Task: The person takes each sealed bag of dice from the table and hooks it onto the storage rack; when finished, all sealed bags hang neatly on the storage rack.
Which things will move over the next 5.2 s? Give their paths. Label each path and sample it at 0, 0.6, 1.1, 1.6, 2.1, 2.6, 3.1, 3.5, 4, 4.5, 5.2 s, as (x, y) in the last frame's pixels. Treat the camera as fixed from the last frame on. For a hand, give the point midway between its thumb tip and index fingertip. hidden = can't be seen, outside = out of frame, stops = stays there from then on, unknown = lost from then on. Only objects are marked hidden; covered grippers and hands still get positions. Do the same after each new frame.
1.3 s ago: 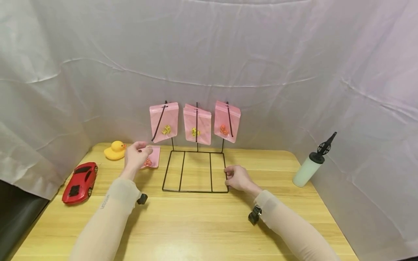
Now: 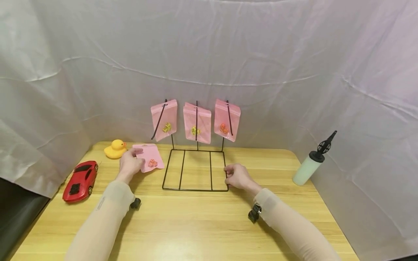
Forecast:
pink sealed bag of orange dice: (150, 157) (151, 157) (155, 163) (152, 169) (157, 170) (154, 169) (148, 160) (150, 158) (152, 155) (154, 151) (154, 147)
left hand: (143, 156) (147, 154) (151, 159) (148, 165) (151, 168) (142, 169) (135, 161) (137, 158) (140, 154) (143, 151) (144, 146)

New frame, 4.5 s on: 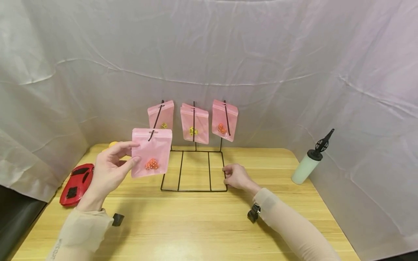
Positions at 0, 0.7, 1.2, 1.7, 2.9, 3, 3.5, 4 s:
pink sealed bag of orange dice: (152, 153) (152, 149) (154, 146) (154, 144) (158, 137) (158, 137) (160, 134) (161, 130)
left hand: (140, 153) (141, 148) (143, 146) (144, 143) (149, 136) (148, 136) (149, 133) (153, 127)

